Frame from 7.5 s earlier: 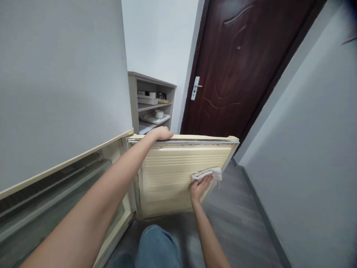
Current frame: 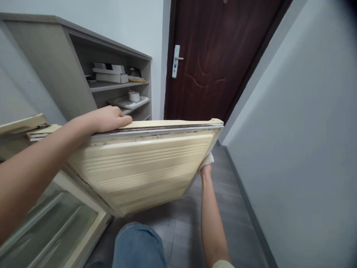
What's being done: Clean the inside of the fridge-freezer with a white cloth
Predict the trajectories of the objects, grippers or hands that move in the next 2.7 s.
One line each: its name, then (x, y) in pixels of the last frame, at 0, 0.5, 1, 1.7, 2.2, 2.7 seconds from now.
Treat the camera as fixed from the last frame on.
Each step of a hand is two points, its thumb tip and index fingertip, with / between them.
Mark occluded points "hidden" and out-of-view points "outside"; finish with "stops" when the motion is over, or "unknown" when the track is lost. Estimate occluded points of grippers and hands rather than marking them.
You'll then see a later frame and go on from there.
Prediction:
white cloth: hidden hidden (178, 196) hidden hidden (212, 122)
lower fridge-freezer door with cream lining: (142, 167) (144, 163) (145, 159) (149, 157) (144, 163) (139, 155)
left hand: (132, 120)/(118, 130) (129, 121)/(116, 129) (127, 120)/(114, 128) (128, 120)/(122, 129) (125, 120)/(123, 131) (123, 115)/(131, 120)

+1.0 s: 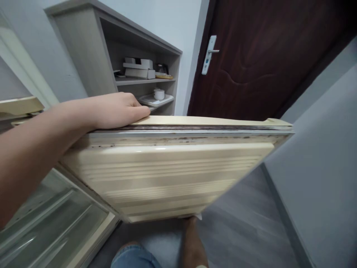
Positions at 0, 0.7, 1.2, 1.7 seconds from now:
white cloth: (197, 217) hidden hidden (281, 128)
lower fridge-freezer door with cream lining: (165, 173) (172, 174) (164, 183) (158, 173)
left hand: (147, 113)/(129, 124) (149, 112)/(139, 126) (144, 112)/(140, 128) (141, 104)/(153, 114)

